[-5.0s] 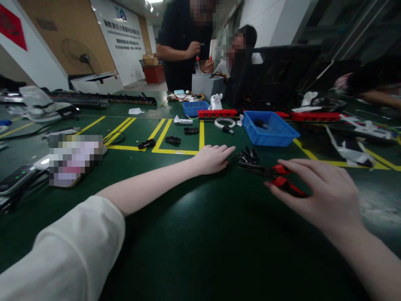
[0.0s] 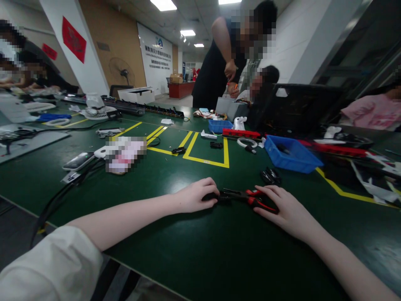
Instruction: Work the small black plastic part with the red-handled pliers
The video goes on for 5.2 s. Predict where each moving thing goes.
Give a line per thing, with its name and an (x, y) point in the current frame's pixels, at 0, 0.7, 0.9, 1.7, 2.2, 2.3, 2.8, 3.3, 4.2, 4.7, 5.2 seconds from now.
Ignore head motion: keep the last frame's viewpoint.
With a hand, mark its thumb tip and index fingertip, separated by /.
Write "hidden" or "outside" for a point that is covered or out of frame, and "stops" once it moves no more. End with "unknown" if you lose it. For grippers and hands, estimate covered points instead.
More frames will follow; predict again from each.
red-handled pliers: (250, 197) (254, 200) (258, 198) (255, 200) (251, 200) (251, 202) (249, 206) stops
right hand: (256, 207)/(255, 187) (259, 211)/(260, 193) (261, 208)/(263, 190) (259, 208)/(261, 192) (256, 210)/(254, 193) (254, 212)/(252, 194) (252, 215)/(250, 197) (253, 214)/(251, 195) (253, 218)/(252, 201) (253, 216)/(251, 199) (255, 213)/(251, 195)

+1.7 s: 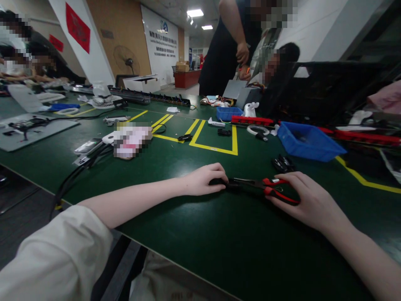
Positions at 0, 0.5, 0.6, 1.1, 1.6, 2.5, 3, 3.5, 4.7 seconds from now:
red-handled pliers: (266, 187) (262, 187) (261, 189) (258, 192) (258, 192) (258, 195) (258, 196) (258, 194) (256, 193)
right hand: (270, 195)/(273, 179) (266, 197)/(265, 180) (264, 199)/(263, 181) (262, 202)/(260, 184) (263, 201)/(261, 182) (263, 204)/(262, 187) (263, 203)/(261, 186) (265, 200)/(262, 181) (261, 199)/(258, 178)

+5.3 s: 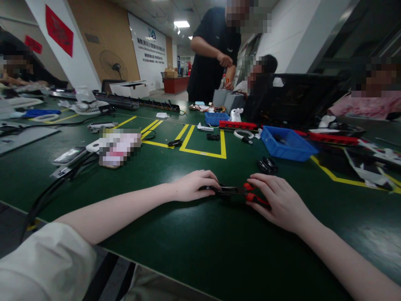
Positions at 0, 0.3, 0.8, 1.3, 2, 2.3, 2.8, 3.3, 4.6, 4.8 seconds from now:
right hand: (251, 200)/(247, 180) (251, 199)/(247, 181) (251, 200)/(249, 182) (250, 204)/(246, 188) (250, 206)/(248, 191) (251, 207)/(248, 193) (249, 207)/(247, 193) (249, 206)/(247, 193) (251, 206)/(249, 190) (253, 203)/(251, 186)

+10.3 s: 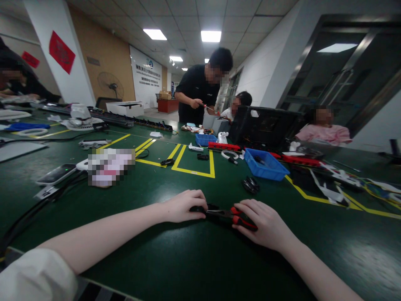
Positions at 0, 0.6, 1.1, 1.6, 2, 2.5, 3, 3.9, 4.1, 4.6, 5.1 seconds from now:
right hand: (237, 223)/(233, 206) (236, 222)/(233, 206) (236, 222)/(233, 207) (237, 222)/(235, 206) (236, 223)/(233, 206) (239, 219)/(237, 202) (236, 220)/(235, 206) (238, 223)/(235, 208) (239, 222)/(235, 209) (242, 219)/(237, 205) (245, 215)/(235, 204)

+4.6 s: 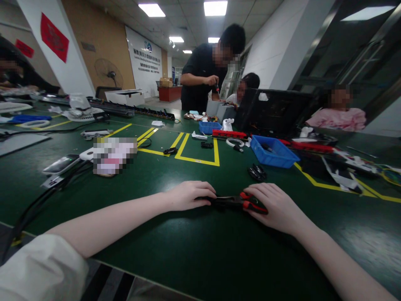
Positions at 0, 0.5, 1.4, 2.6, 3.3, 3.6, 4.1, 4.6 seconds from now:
red-handled pliers: (242, 201) (245, 201) (231, 184) (235, 192) (231, 196) stops
left hand: (210, 204)/(217, 200) (209, 205)/(215, 199) (209, 208)/(213, 201) (219, 203)/(216, 192) (221, 211)/(212, 199) stops
right hand: (249, 206)/(244, 193) (251, 203)/(242, 192) (234, 177)/(230, 181) (240, 182)/(236, 187) (236, 185)/(232, 190) stops

